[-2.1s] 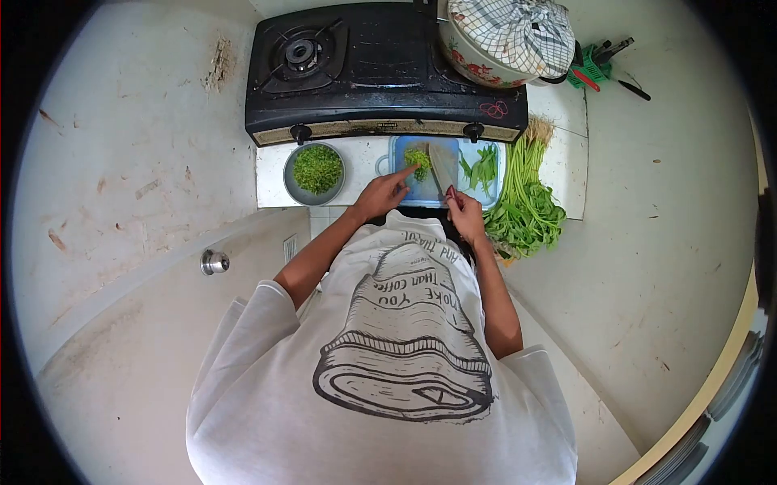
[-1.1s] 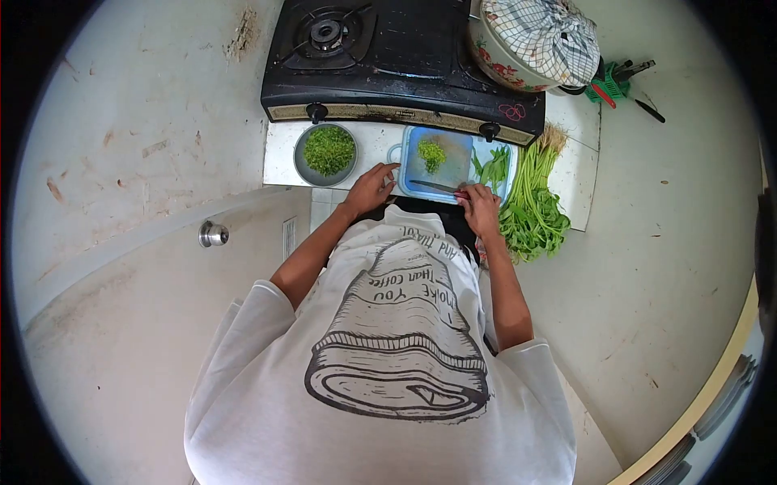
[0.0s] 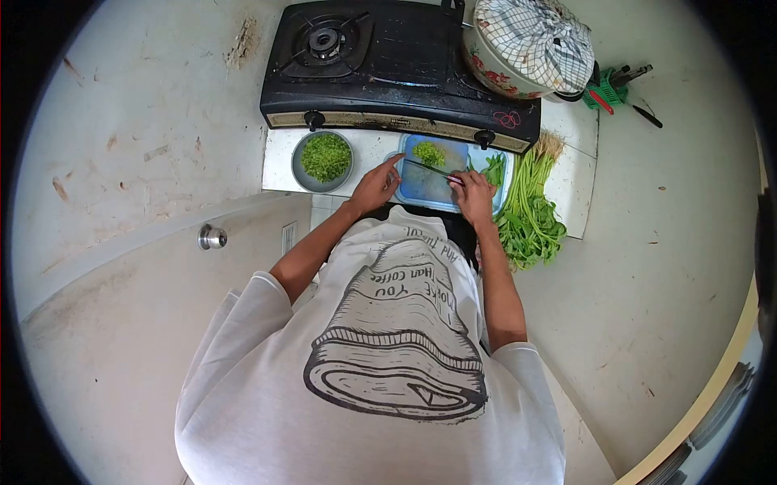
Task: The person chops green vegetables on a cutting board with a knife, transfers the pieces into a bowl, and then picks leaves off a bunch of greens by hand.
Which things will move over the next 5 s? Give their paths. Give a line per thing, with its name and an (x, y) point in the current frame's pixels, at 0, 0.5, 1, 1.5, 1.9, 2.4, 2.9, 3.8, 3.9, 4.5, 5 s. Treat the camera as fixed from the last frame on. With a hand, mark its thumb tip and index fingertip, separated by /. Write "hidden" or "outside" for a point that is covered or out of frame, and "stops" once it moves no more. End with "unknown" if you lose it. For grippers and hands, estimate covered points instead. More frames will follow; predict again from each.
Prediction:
kitchen knife with red handle: (438, 172) (445, 177) (467, 196) (505, 229) (507, 239) (507, 239) (504, 236) (511, 232) (512, 231) (526, 220) (544, 199)
small bunch of green leaves: (477, 167) (477, 167) (477, 167) (477, 167) (477, 167) (488, 176) (485, 175) (485, 178) (486, 181) (490, 191) (486, 213)
left hand: (398, 182)/(404, 157) (414, 181)/(424, 160) (424, 175)/(431, 158) (478, 203)/(488, 197) (489, 205)/(501, 201) (495, 201)/(500, 201) (497, 168)/(498, 167) (498, 165)/(498, 164) (498, 164)/(498, 164) (502, 175)/(503, 177) (503, 195)/(505, 198)
right hand: (453, 185)/(455, 177) (456, 193)/(458, 181) (476, 217)/(479, 209) (510, 250)/(511, 246) (509, 259)/(510, 256) (507, 259)/(508, 255) (507, 257)/(508, 254) (516, 253)/(517, 249) (518, 253)/(518, 248) (528, 243)/(525, 240) (530, 219)/(527, 221)

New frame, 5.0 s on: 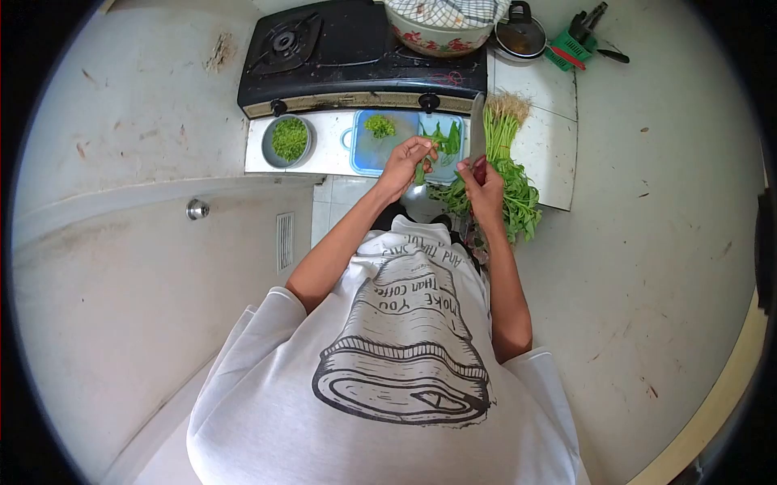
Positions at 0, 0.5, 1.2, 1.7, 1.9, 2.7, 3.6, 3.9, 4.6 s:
kitchen knife with red handle: (477, 143) (428, 141) (392, 115) (363, 101) (361, 102) (378, 104) (382, 143) (379, 148) (379, 158)
small bunch of green leaves: (421, 169) (410, 188) (382, 150) (346, 134) (346, 135) (350, 156) (360, 153) stops
left hand: (429, 144)/(435, 148) (410, 173)/(415, 175) (381, 144)/(383, 150) (342, 127)/(346, 130) (343, 125)/(348, 129) (364, 129)/(372, 139) (359, 148)/(360, 145) stops
right hand: (462, 165)/(463, 169) (419, 169)/(421, 167) (385, 144)/(391, 142) (350, 126)/(353, 126) (349, 128)/(355, 127) (374, 130)/(379, 132) (392, 159)/(400, 158) (390, 162)/(399, 161) (390, 174)/(402, 173)

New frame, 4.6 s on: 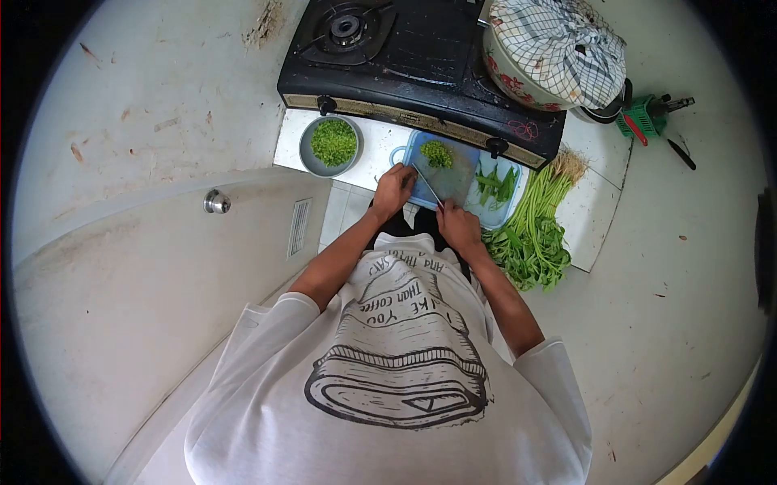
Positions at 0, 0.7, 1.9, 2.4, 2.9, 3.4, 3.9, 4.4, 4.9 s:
right hand: (439, 211)/(450, 211) (435, 208)/(444, 210) (435, 203)/(444, 207) (425, 201)/(437, 205) (430, 206)/(441, 211) stops

